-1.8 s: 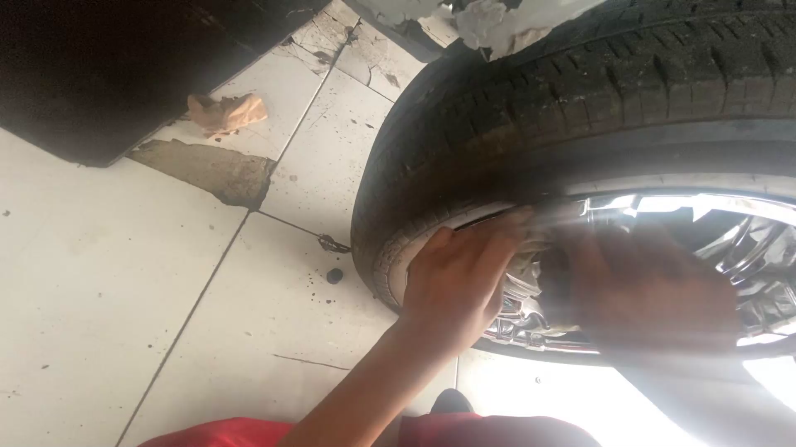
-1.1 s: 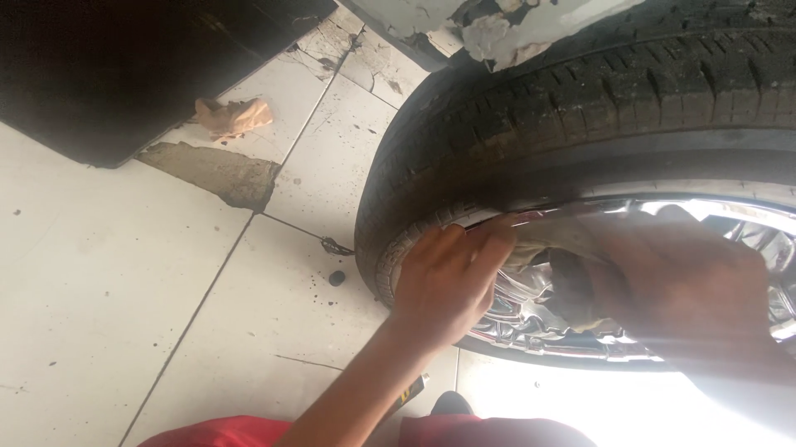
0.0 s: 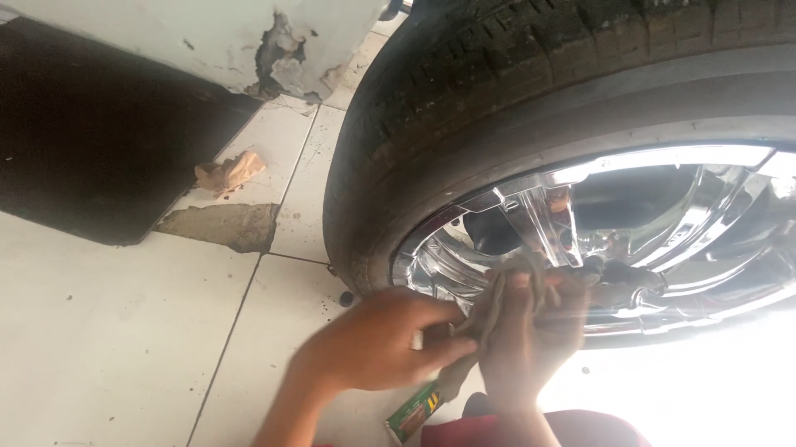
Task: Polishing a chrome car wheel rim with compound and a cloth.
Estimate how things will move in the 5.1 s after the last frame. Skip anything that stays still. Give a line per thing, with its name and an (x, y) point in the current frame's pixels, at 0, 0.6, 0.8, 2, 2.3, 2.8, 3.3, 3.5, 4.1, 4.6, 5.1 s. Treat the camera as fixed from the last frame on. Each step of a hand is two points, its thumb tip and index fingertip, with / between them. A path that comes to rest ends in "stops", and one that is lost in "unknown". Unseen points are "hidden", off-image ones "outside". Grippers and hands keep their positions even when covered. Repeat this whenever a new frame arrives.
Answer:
beige polishing cloth: (504, 304) (433, 266) (490, 239) (451, 267) (458, 365) hidden hidden hidden hidden (632, 280) (507, 196)
left hand: (467, 351)/(452, 352) (382, 229)/(324, 169) (380, 229)/(321, 169) (396, 267)/(352, 213) (378, 324)/(340, 280) (355, 397)/(355, 355) (346, 404)/(353, 361) (357, 401)/(353, 356) (356, 397)/(354, 356) (365, 368)/(356, 365) (366, 366)/(355, 366)
right hand: (522, 277)/(530, 274) (413, 249)/(420, 264) (466, 210)/(470, 223) (456, 286)/(454, 278) (448, 383)/(451, 382) outside/(409, 445) outside/(402, 443) outside outside (641, 308)/(668, 293) (494, 230)/(495, 209)

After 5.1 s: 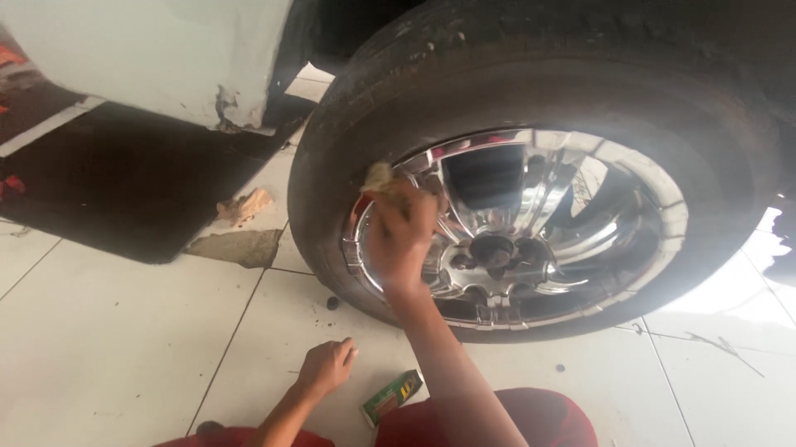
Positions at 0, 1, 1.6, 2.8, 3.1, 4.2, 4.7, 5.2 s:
beige polishing cloth: (386, 184) (610, 137) (687, 241) (713, 213) (703, 184) (684, 295) (686, 288) (677, 291)
left hand: (357, 356)/(349, 357) (355, 368)/(348, 363) (355, 364)/(353, 355) (353, 362)/(353, 347) (355, 361)/(355, 343) (363, 362)/(361, 346) stops
right hand: (385, 209)/(374, 192) (572, 134)/(665, 118) (681, 238)/(735, 255) (674, 204)/(699, 209) (652, 176)/(683, 195) (667, 269)/(650, 271) (658, 265)/(657, 262) (658, 274)/(659, 269)

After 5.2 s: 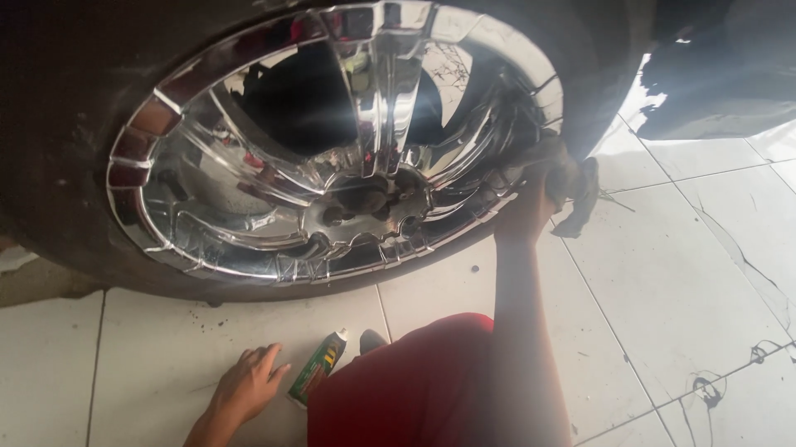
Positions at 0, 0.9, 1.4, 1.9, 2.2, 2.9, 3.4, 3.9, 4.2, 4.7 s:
beige polishing cloth: (562, 176) (511, 228) (483, 267) (262, 369) (219, 402) (209, 411) (200, 411) (203, 407) (206, 402) (201, 399)
green KIT polish tube: (317, 369) (327, 350) (259, 334) (200, 356) (211, 360) (223, 362) (222, 359) (222, 358) (220, 356) (215, 380)
left hand: (286, 367)/(276, 348) (324, 368)/(308, 341) (258, 352)/(254, 346) (191, 369)/(204, 362) (192, 375)/(213, 376) (190, 374)/(220, 380) (193, 372)/(221, 375) (196, 371)/(222, 376) (197, 370)/(220, 379) (169, 368)/(221, 360)
right hand: (541, 164)/(541, 157) (508, 184)/(488, 167) (423, 225)/(399, 210) (234, 344)/(205, 309) (188, 398)/(185, 320) (203, 400)/(188, 332) (198, 397)/(172, 351) (204, 394)/(168, 356) (203, 397)/(171, 358) (183, 400)/(218, 281)

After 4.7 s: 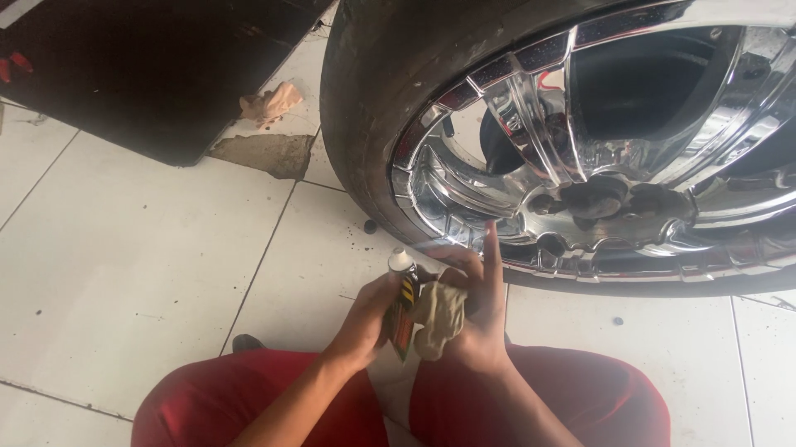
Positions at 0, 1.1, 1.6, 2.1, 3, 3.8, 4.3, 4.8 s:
beige polishing cloth: (438, 315) (248, 230) (256, 230) (257, 227) (328, 274) (445, 328) (457, 343) (458, 334)
green KIT polish tube: (403, 304) (210, 233) (216, 230) (223, 227) (334, 254) (480, 318) (494, 329) (495, 321)
left hand: (391, 275)/(423, 290) (181, 213)/(227, 204) (189, 211)/(239, 198) (195, 208)/(244, 198) (325, 231)/(348, 243) (438, 279)/(428, 253) (443, 231)/(407, 193) (442, 224)/(406, 192)
right hand: (419, 308)/(494, 225) (435, 232)/(404, 188) (437, 229)/(401, 186) (467, 243)/(414, 217) (469, 271)/(439, 246) (504, 293)/(487, 292) (515, 292)/(494, 294) (519, 284)/(493, 281)

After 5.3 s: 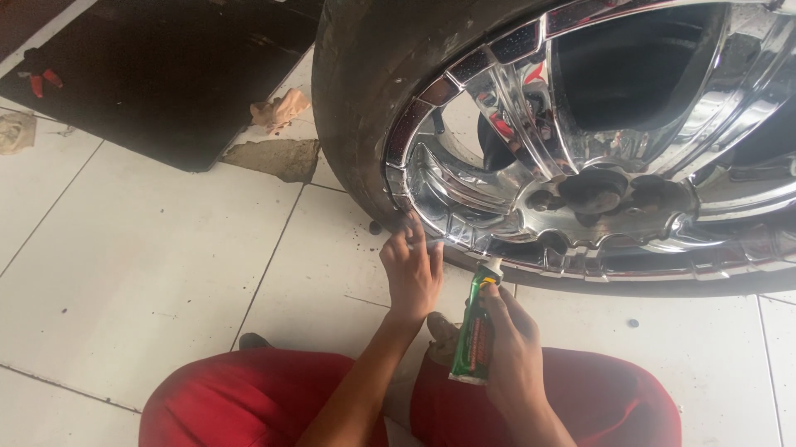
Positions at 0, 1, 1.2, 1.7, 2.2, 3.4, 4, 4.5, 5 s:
beige polishing cloth: (443, 339) (449, 352) (447, 354) (401, 378) (364, 387) (362, 377) stops
green KIT polish tube: (476, 325) (477, 332) (471, 332) (372, 323) (347, 318) (343, 308) stops
left hand: (440, 245)/(410, 214) (447, 280)/(430, 241) (437, 288)/(429, 252) (362, 319)/(397, 319) (333, 316)/(374, 311) (326, 308)/(368, 302) stops
right hand: (495, 290)/(474, 294) (486, 302)/(472, 301) (477, 307)/(490, 272) (433, 283)/(432, 236) (482, 267)/(456, 228) (474, 259)/(426, 221) (459, 237)/(409, 207) (482, 265)/(438, 232) (446, 216)/(386, 189)

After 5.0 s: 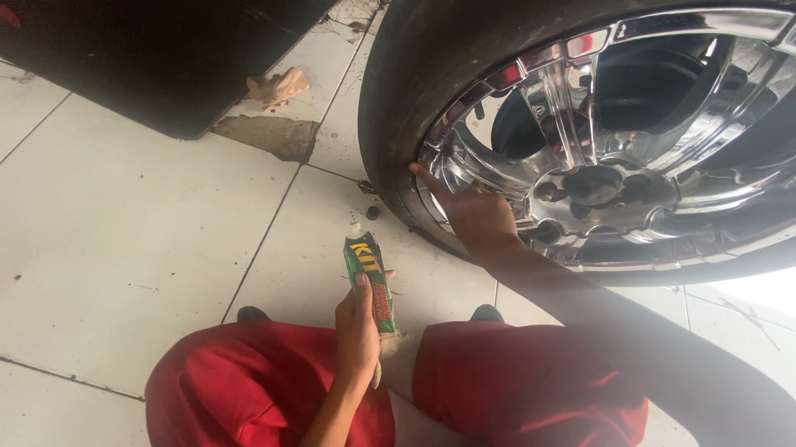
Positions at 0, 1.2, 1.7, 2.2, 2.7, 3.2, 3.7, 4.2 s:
beige polishing cloth: (389, 348) (389, 348) (391, 345) (396, 345) (412, 338) (406, 158) (413, 204) (446, 206)
green KIT polish tube: (369, 279) (374, 282) (376, 280) (383, 280) (389, 282) (303, 275) (313, 269) (326, 271)
left hand: (357, 276)/(392, 274) (362, 278)/(394, 276) (366, 276)/(398, 276) (373, 278)/(402, 278) (375, 282)/(390, 265) (287, 276)/(317, 255) (299, 268)/(328, 253) (313, 266)/(339, 254)
right hand: (467, 200)/(417, 168) (473, 218)/(438, 172) (480, 247)/(444, 209) (475, 258)/(450, 219) (416, 304)/(397, 304) (426, 173)/(428, 161) (425, 205)/(430, 206) (451, 198)/(455, 194)

